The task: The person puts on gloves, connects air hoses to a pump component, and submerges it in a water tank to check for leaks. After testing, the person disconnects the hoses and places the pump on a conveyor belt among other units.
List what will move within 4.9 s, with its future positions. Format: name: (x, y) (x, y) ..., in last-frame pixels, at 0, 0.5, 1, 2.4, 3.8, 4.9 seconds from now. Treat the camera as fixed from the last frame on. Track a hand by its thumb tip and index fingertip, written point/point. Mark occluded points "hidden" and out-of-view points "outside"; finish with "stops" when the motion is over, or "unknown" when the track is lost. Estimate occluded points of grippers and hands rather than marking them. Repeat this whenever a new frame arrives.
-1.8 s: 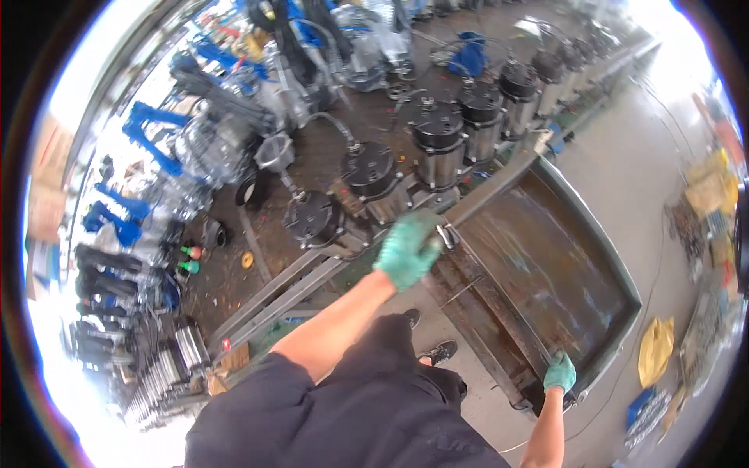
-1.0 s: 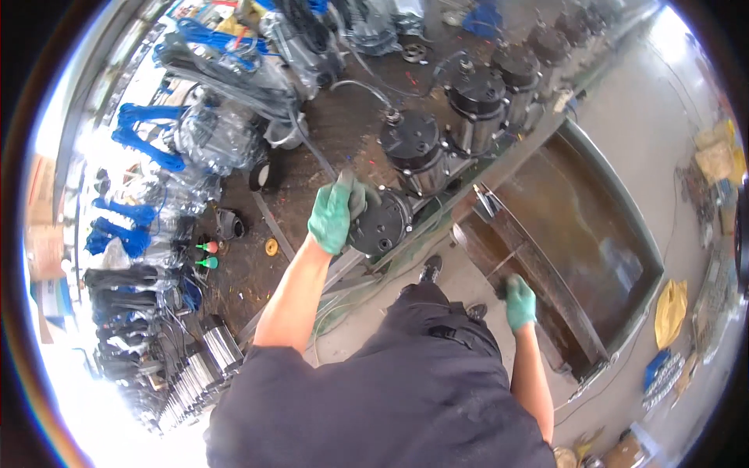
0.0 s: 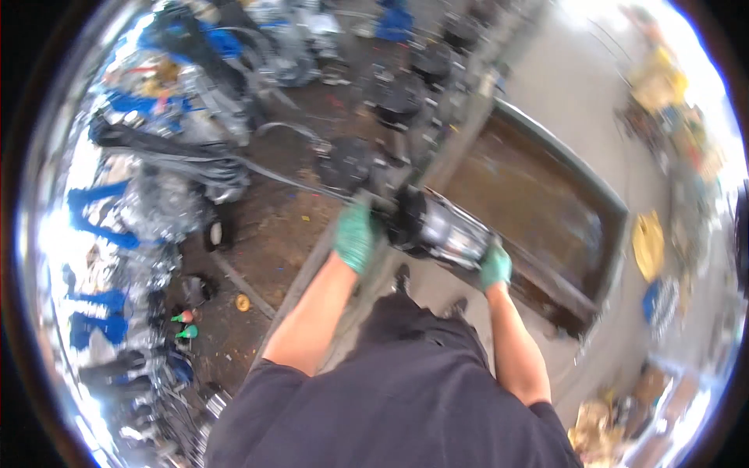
steel pump motor with black caps: (441, 230) (459, 228) (462, 228) (447, 235) (497, 268) (477, 253)
coiled black power cable: (170, 153) (176, 141) (149, 139) (321, 211) stops
left hand: (368, 193)/(385, 206) (214, 135)/(209, 133) (198, 131)/(183, 131) (386, 214)/(386, 231) (471, 268)/(455, 234) (450, 252)/(437, 224)
right hand: (493, 237)/(481, 249) (507, 234)/(497, 233) (508, 233)/(498, 240) (503, 238)/(489, 249) (575, 350)/(580, 356) (541, 321)/(547, 314)

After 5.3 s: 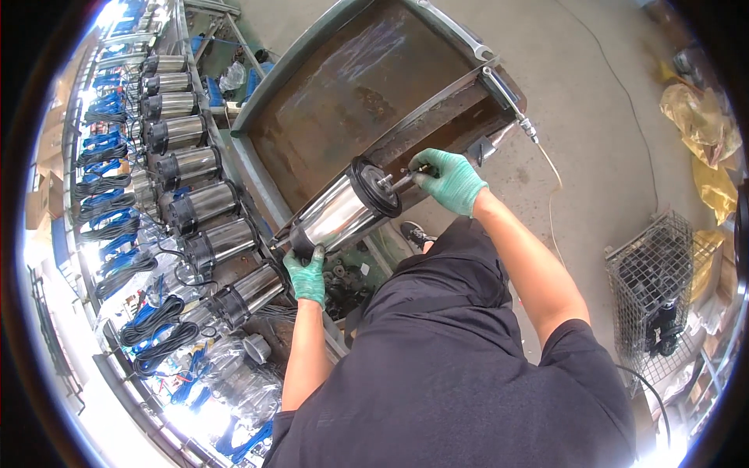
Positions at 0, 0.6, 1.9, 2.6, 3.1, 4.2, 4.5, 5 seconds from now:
right hand: (420, 177)/(414, 165) (419, 175)/(411, 165) (414, 156)/(424, 172) (414, 164)/(417, 160) (416, 162)/(414, 160) (422, 173)/(420, 160) (424, 182)/(425, 168) (413, 173)/(413, 168)

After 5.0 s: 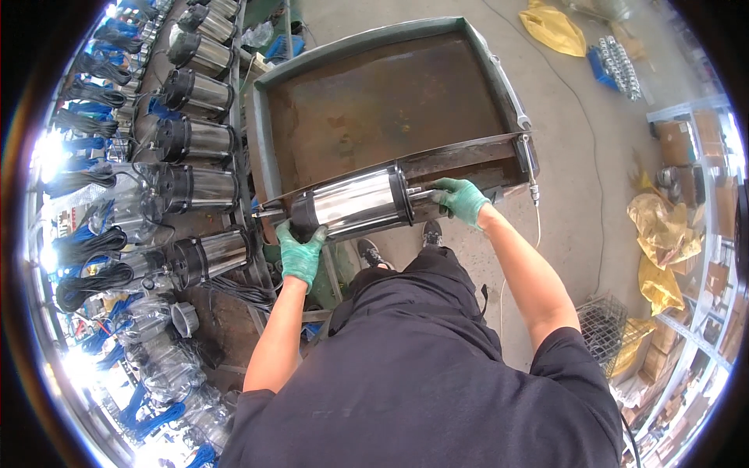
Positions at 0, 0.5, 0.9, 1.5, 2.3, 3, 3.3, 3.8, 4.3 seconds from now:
metal air chuck with hose: (529, 164) (529, 164) (528, 154) (468, 212) (462, 209) (526, 185) (523, 155) (529, 161) (529, 161)
right hand: (430, 194)/(426, 189) (462, 172)/(473, 164) (517, 152)/(533, 144) (461, 179)/(454, 182) (454, 176)/(449, 182) (522, 168)/(523, 158) (526, 144)/(527, 143) (418, 193)/(413, 180) (409, 196)/(406, 188)

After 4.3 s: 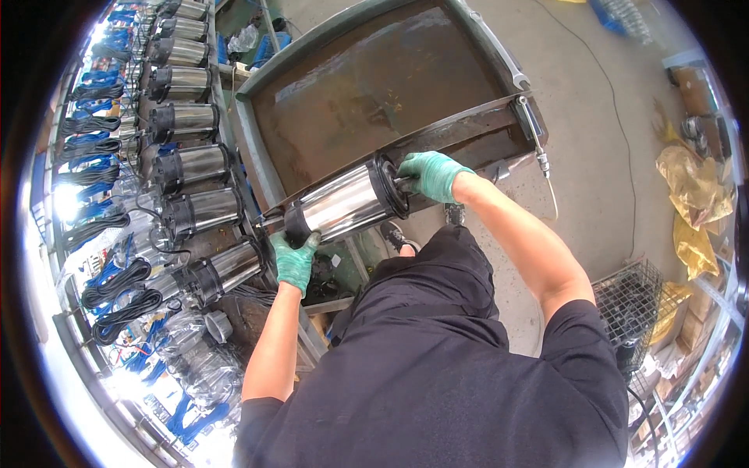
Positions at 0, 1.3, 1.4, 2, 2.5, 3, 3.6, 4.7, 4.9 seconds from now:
small metal air valve adapter: (407, 180) (406, 177) (409, 178) (412, 179) (428, 182) (413, 175) (416, 179) (411, 182) (410, 178)
right hand: (403, 184)/(401, 176) (410, 183)/(402, 175) (424, 185)/(412, 173) (435, 172)/(432, 171) (430, 175)/(432, 180) (425, 172)/(430, 173) (422, 173)/(430, 182) (428, 186)/(426, 178) (417, 174)/(414, 173)

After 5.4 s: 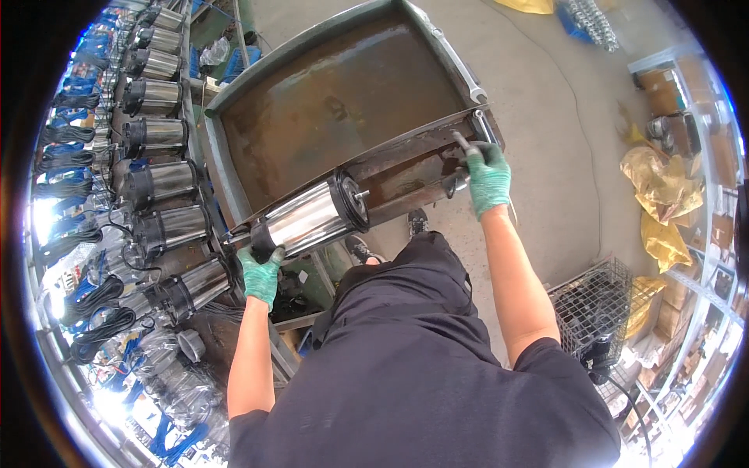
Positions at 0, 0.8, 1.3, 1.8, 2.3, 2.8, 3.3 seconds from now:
steel pump motor with black caps: (310, 216) (321, 203) (359, 157) (351, 159) (335, 159) (368, 161) (366, 172)
left hand: (282, 250)/(259, 245) (300, 237)/(275, 230) (267, 298)/(257, 284) (255, 316)/(255, 311) (252, 313)/(253, 308) (257, 313)/(256, 310) (217, 316)/(220, 314)
right hand: (464, 149)/(464, 148) (385, 165)/(388, 154) (389, 130)/(396, 122) (350, 142)/(363, 128) (332, 143)/(341, 132) (391, 129)/(396, 131) (396, 138)/(397, 149)

